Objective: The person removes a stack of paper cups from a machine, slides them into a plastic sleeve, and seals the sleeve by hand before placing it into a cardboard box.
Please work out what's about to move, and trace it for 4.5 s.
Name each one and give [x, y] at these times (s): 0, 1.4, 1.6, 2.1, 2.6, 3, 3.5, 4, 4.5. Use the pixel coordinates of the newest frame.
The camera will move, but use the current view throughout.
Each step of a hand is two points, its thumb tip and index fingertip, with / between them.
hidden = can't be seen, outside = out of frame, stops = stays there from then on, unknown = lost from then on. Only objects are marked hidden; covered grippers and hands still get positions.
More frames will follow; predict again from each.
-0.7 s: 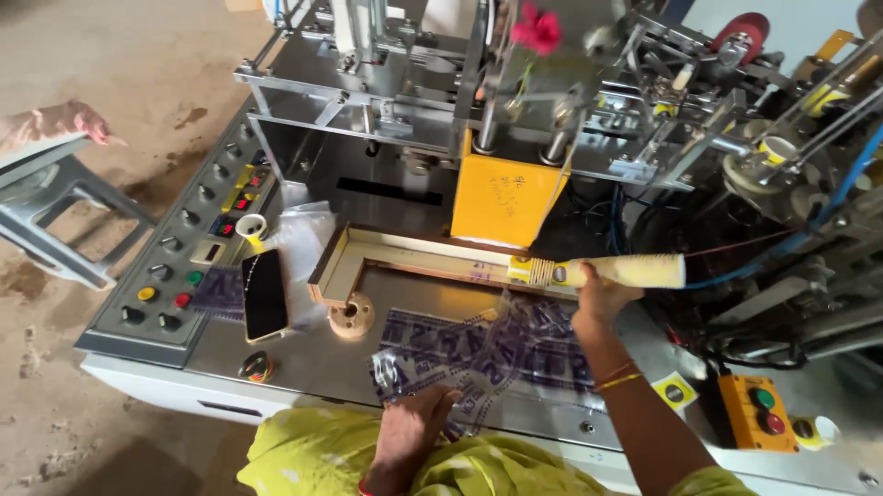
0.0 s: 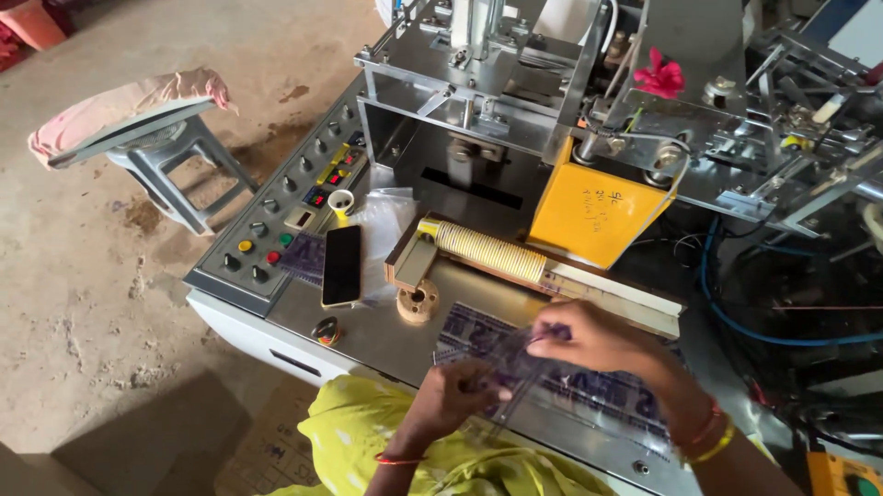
clear plastic sleeve with blue print: [508, 372] [485, 361] [482, 372] [467, 394] [454, 399] [461, 405] [447, 396] [421, 367] [426, 362]
left hand: [496, 388]/[486, 378] [425, 382]/[424, 385] [440, 382]/[437, 386] [448, 399]/[447, 400] [438, 401]/[440, 408] [450, 409]/[443, 428] [451, 408]/[429, 432] [453, 402]/[434, 415] [449, 397]/[447, 375]
right hand: [535, 356]/[539, 347] [574, 334]/[562, 324] [542, 342]/[529, 331] [462, 371]/[456, 361] [447, 377]/[444, 368] [451, 378]/[445, 372] [451, 377]/[447, 369] [452, 396]/[465, 391] [467, 384]/[472, 387]

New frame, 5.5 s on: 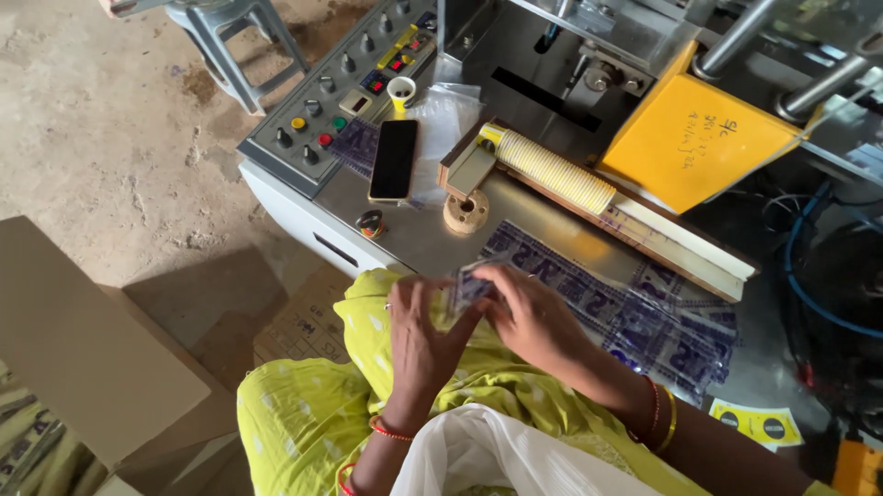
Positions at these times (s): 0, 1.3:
clear plastic sleeve with blue print: [472, 287] [450, 338]
left hand: [480, 308]/[452, 285] [398, 321]/[397, 316]
right hand: [488, 308]/[481, 281] [723, 199]/[740, 181]

